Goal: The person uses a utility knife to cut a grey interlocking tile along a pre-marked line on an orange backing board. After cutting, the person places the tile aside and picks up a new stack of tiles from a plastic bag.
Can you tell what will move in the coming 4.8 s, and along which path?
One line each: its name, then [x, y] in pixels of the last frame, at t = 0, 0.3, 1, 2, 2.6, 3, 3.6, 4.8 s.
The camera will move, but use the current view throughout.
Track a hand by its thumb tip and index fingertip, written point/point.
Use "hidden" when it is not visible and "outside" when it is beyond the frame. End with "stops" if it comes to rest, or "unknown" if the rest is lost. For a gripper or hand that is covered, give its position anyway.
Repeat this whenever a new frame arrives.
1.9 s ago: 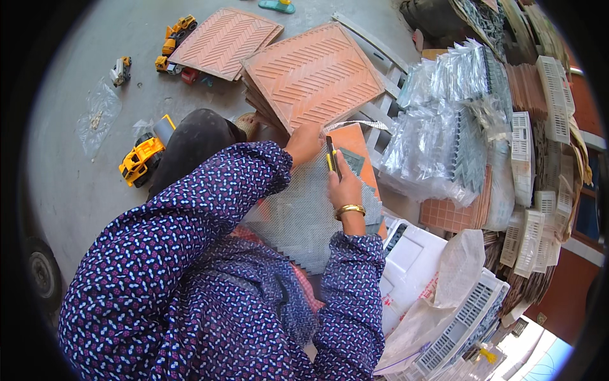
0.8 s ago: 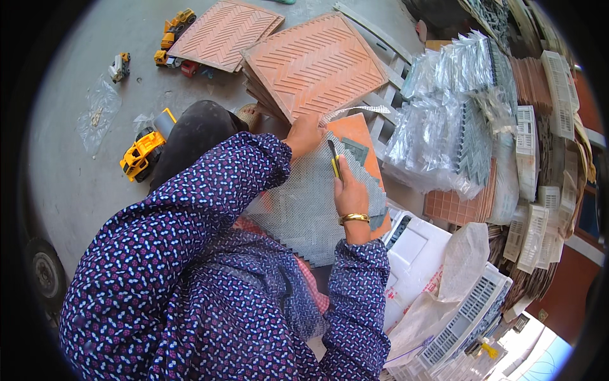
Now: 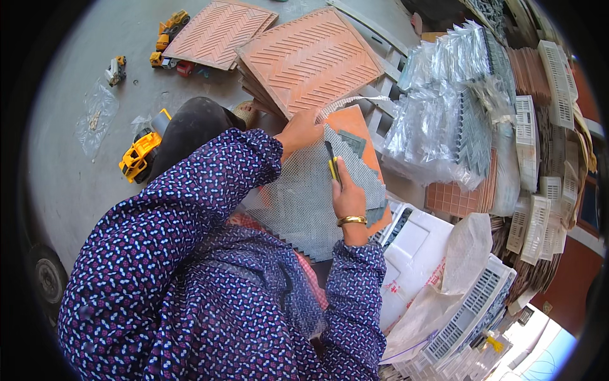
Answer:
yellow and black utility knife: [333, 166] [329, 160] [324, 163] [294, 172] [289, 170] [326, 174] [335, 189] [302, 162]
long white mesh strip: [350, 99] [350, 103] [340, 149] [343, 147] [335, 128] [311, 147] hidden hidden
left hand: [324, 123]/[322, 118] [323, 128]/[318, 124] [318, 134]/[318, 130] [321, 130]/[319, 126] [309, 117]/[309, 115] [295, 149]/[288, 144] [156, 124]/[158, 125] [292, 153]/[290, 153]
right hand: [334, 183]/[341, 158] [332, 177]/[337, 151] [323, 178]/[332, 157] [290, 187]/[303, 166] [286, 184]/[297, 164] [321, 187]/[335, 165] [329, 204]/[344, 184] [307, 180]/[308, 156]

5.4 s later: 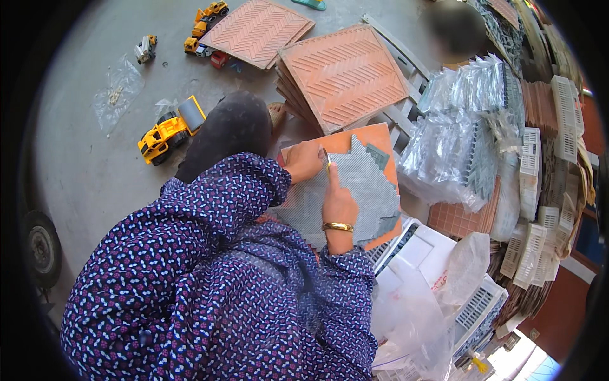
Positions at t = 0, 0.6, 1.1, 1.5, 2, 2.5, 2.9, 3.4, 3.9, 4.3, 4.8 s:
yellow and black utility knife: [329, 167] [330, 177] [328, 186] [329, 197] [323, 193] [322, 192] [321, 192] [316, 185] [321, 194] [330, 200] [326, 199]
clear plastic sheet: [411, 319] [411, 319] [411, 319] [411, 319] [411, 319] [432, 345] [460, 292] [409, 220] hidden hidden hidden
left hand: [318, 158]/[317, 159] [320, 157]/[318, 157] [319, 158]/[316, 158] [322, 157]/[317, 156] [323, 154]/[323, 133] [417, 277]/[422, 277] [482, 227]/[482, 224] [412, 188]/[414, 155] [298, 154]/[300, 142] [320, 162]/[316, 155] [316, 170]/[316, 167]
right hand: [332, 187]/[334, 165] [332, 194]/[337, 170] [329, 205]/[336, 183] [328, 214]/[338, 191] [332, 217]/[342, 201] [401, 319]/[402, 322] [328, 215]/[329, 207] [314, 199]/[322, 179] [317, 208]/[330, 187] [325, 215]/[338, 196] [325, 213]/[335, 193]

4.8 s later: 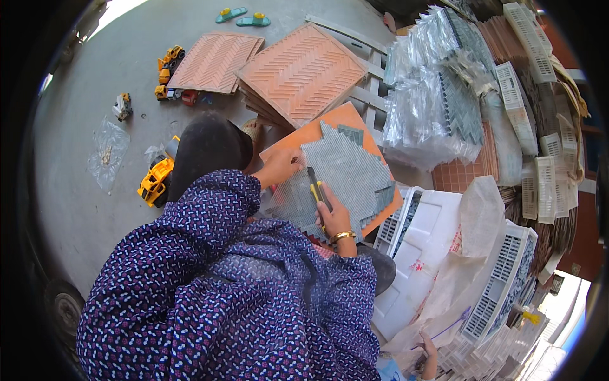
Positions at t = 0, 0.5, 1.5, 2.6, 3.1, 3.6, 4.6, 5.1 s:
yellow and black utility knife: [317, 190] [315, 187] [299, 187] [284, 186] [282, 182] [303, 181] [289, 178] [293, 184]
left hand: [300, 167]/[299, 165] [299, 166]/[299, 166] [299, 164]/[298, 163] [295, 154]/[294, 154] [296, 150]/[295, 149] [283, 150]/[280, 155] [284, 171]/[282, 170] [285, 171]/[283, 170]
right hand: [320, 205]/[324, 183] [317, 200]/[321, 180] [297, 200]/[306, 181] [283, 198]/[293, 179] [281, 191]/[292, 172] [301, 194]/[310, 175] [294, 197]/[294, 171] [294, 211]/[298, 180]

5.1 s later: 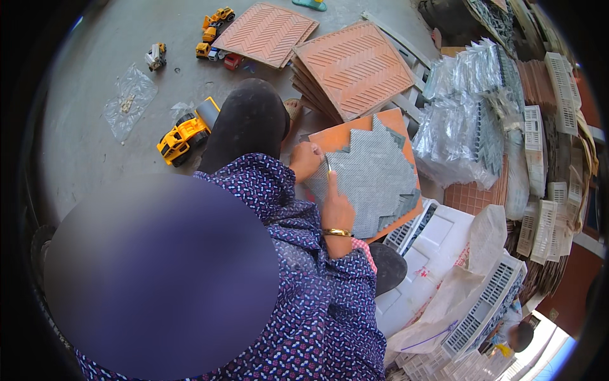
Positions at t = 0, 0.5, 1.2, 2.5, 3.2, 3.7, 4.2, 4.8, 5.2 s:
yellow and black utility knife: [329, 173] [330, 186] [329, 198] [329, 192] [320, 191] [314, 189] [311, 185] [293, 191] [325, 200]
small white mesh offcut: hidden hidden hidden [312, 177] [307, 171] hidden hidden [309, 160] [250, 73]
left hand: [320, 158]/[318, 157] [321, 156]/[318, 156] [320, 155]/[318, 156] [318, 167]/[319, 167] [318, 165]/[319, 163] [317, 163]/[319, 159] [318, 161]/[319, 158] [322, 144]/[325, 141] [251, 59]/[257, 60]
right hand: [324, 200]/[336, 171] [326, 203]/[336, 181] [327, 214]/[336, 191] [321, 204]/[331, 185] [311, 196]/[323, 180] [305, 192]/[318, 176] [301, 191]/[313, 174] [292, 199]/[297, 179] [320, 211]/[332, 191]

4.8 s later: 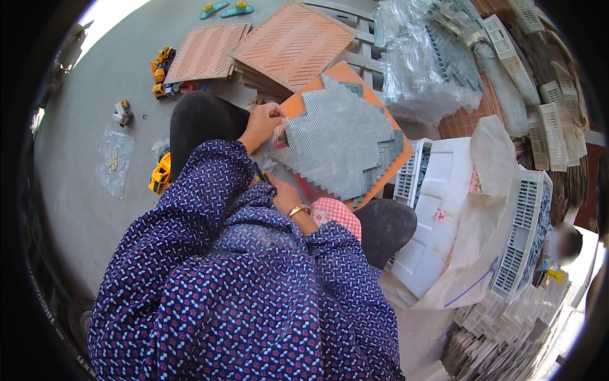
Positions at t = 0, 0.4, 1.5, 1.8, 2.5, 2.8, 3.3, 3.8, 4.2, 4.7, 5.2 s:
yellow and black utility knife: [264, 177] [291, 172] [403, 162] [401, 152] [403, 167] stops
clear plastic sheet: hidden hidden hidden hidden hidden hidden hidden [416, 131] [416, 142] [372, 128] [462, 84]
small white mesh offcut: [274, 145] [184, 91] hidden hidden hidden hidden hidden hidden hidden hidden hidden
left hand: [281, 124]/[282, 121] [181, 79]/[186, 77] [286, 152]/[286, 116] [279, 167]/[278, 126] [281, 153]/[279, 118] [277, 140]/[277, 114] [250, 127]/[248, 109] [394, 137]/[406, 98] [408, 126]/[414, 125] [405, 79]/[403, 75] [458, 53]/[466, 37]
right hand: [272, 188]/[271, 166] [298, 187]/[304, 163] [396, 162]/[404, 159] [389, 157]/[401, 148] [413, 173]/[417, 170] [403, 191]/[401, 184] [388, 157]/[388, 155] [432, 115]/[436, 121] [458, 116]/[465, 115] [442, 123]/[441, 121] [491, 81]/[504, 83]

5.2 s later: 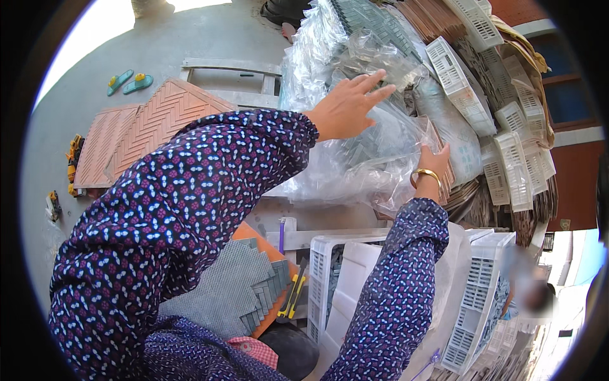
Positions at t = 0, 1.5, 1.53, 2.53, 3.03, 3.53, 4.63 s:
grey mesh-backed herringbone tile sheet: [217, 289] [217, 289] [217, 289] [213, 277] [183, 277] [236, 260] [369, 131]
clear plastic sheet: [385, 157] [358, 131] [358, 131] [358, 131] [358, 131] hidden hidden
left hand: [370, 122]/[384, 93] [152, 260]/[142, 228] [157, 266]/[146, 234] [202, 311]/[190, 269] [158, 303]/[159, 290] [88, 347]/[89, 308] [329, 119]/[331, 90]
right hand: [428, 144]/[448, 141] [287, 275]/[294, 260] [279, 286]/[288, 270] [265, 286]/[261, 288] [235, 276]/[231, 262] [269, 280]/[247, 239] [390, 163]/[412, 166]

